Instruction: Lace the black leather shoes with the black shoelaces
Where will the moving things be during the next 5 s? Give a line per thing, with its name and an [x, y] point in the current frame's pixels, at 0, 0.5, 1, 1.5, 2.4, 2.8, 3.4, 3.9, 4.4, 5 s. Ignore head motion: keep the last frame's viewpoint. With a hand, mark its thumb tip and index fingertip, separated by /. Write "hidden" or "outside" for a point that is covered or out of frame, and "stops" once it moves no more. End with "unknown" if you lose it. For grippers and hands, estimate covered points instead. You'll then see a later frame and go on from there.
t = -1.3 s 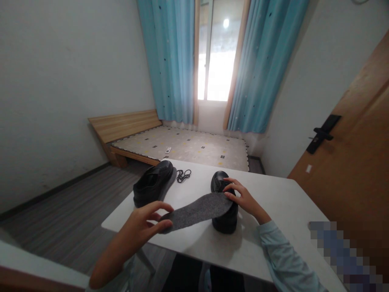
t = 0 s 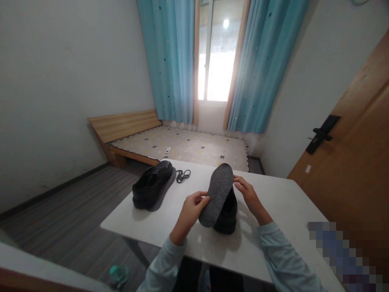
black leather shoe: [227, 209] [227, 209] [227, 209] [227, 209] [227, 209] [227, 209] [224, 201] [216, 198] [197, 192] [181, 189]
gray insole: [216, 194] [202, 190] [182, 191] [181, 190] [181, 192] [181, 192] [181, 192] [181, 192] [181, 192] hidden
left hand: [210, 198]/[210, 195] [195, 196]/[195, 193] [176, 194]/[176, 192] [173, 196]/[174, 192] [194, 199]/[193, 189] [233, 229]/[233, 206] [222, 220]/[227, 212] [210, 214]/[217, 209] [191, 208]/[195, 204] [174, 205]/[177, 201]

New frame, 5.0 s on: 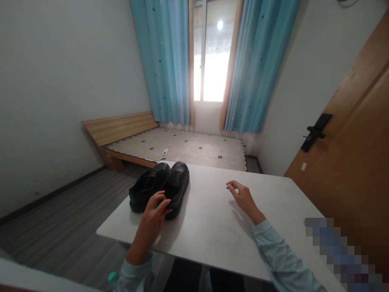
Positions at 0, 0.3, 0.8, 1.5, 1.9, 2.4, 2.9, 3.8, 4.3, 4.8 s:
black leather shoe: [175, 190] [174, 192] [174, 191] [174, 191] [174, 191] [174, 191] [174, 191] [178, 189] [189, 182] [216, 192]
left hand: [168, 206]/[171, 202] [165, 206]/[167, 202] [173, 201]/[171, 197] [224, 203]/[224, 199] [224, 202]/[224, 197] [213, 185]/[212, 183] [197, 178]/[195, 173] [184, 180]/[182, 174] [195, 170]/[195, 164] [230, 180]/[230, 181]
right hand: [228, 185]/[226, 187] [228, 186]/[226, 188] [225, 190]/[223, 192] [227, 190]/[226, 193] [228, 191]/[226, 194] [227, 191]/[225, 193] [227, 192]/[225, 194] [228, 192]/[226, 194] [230, 189]/[226, 188] [237, 182]/[233, 177]

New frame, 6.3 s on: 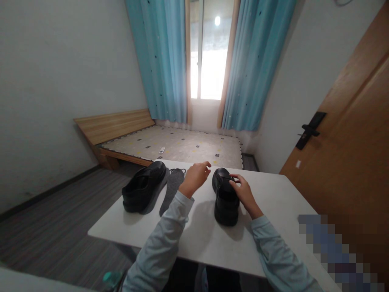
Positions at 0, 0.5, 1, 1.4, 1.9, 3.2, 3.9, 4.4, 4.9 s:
gray insole: [172, 191] [172, 191] [178, 191] [178, 192] [205, 195] [211, 199] stops
black shoelace: [184, 171] [184, 171] [184, 171] [184, 171] [184, 171] [184, 171] [184, 171] [182, 173] [197, 169]
left hand: [209, 170]/[211, 168] [178, 170]/[181, 166] [177, 177]/[177, 168] [180, 167]/[180, 165] [200, 171]/[198, 168] [199, 177]/[200, 173] [177, 176]/[178, 174] [177, 174]/[179, 174] [196, 171]/[195, 168]
right hand: [231, 180]/[229, 176] [232, 179]/[230, 175] [232, 180]/[231, 175] [232, 179]/[230, 175] [232, 183]/[230, 176] [243, 184]/[237, 180] [242, 175]/[238, 178] stops

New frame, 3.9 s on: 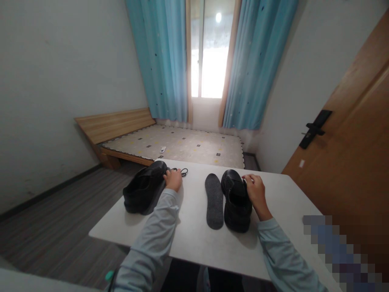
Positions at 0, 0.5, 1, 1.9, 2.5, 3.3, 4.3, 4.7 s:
black leather shoe: [236, 201] [236, 201] [236, 201] [236, 201] [236, 201] [236, 201] [233, 198] [227, 199]
gray insole: [215, 200] [215, 200] [215, 200] [215, 200] [214, 199] [211, 188] [224, 215] [207, 219]
black shoelace: [182, 173] [184, 174] [201, 169] [202, 176] stops
left hand: [179, 176]/[180, 174] [179, 174]/[181, 174] [198, 171]/[198, 168] [207, 184]/[202, 186] [209, 184]/[208, 184] [206, 178]/[205, 177] [218, 191]/[218, 176] [217, 183]/[216, 182]
right hand: [247, 175]/[242, 178] [247, 175]/[242, 178] [247, 176]/[242, 178] [245, 175]/[241, 178] [241, 181]/[238, 178] [237, 195]/[233, 177] [233, 182]/[230, 183] [231, 180]/[229, 180]

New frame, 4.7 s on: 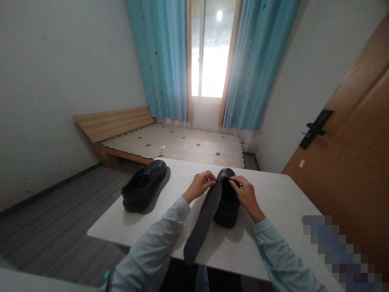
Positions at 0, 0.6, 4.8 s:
gray insole: [205, 219] [216, 224] hidden
left hand: [216, 183]/[215, 182] [227, 182]/[229, 182] unknown
right hand: [230, 180]/[228, 180] [231, 181]/[229, 180] [233, 188]/[225, 180]

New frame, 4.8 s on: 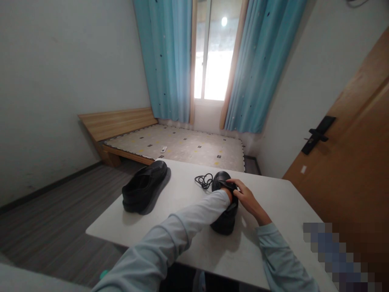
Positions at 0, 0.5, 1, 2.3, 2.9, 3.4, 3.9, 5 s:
right hand: [235, 191]/[227, 182] [233, 187]/[227, 181] [233, 187]/[227, 181] [226, 191]/[221, 186] [225, 193]/[218, 191] [226, 192]/[218, 185] [226, 193]/[217, 178] [223, 192]/[218, 184]

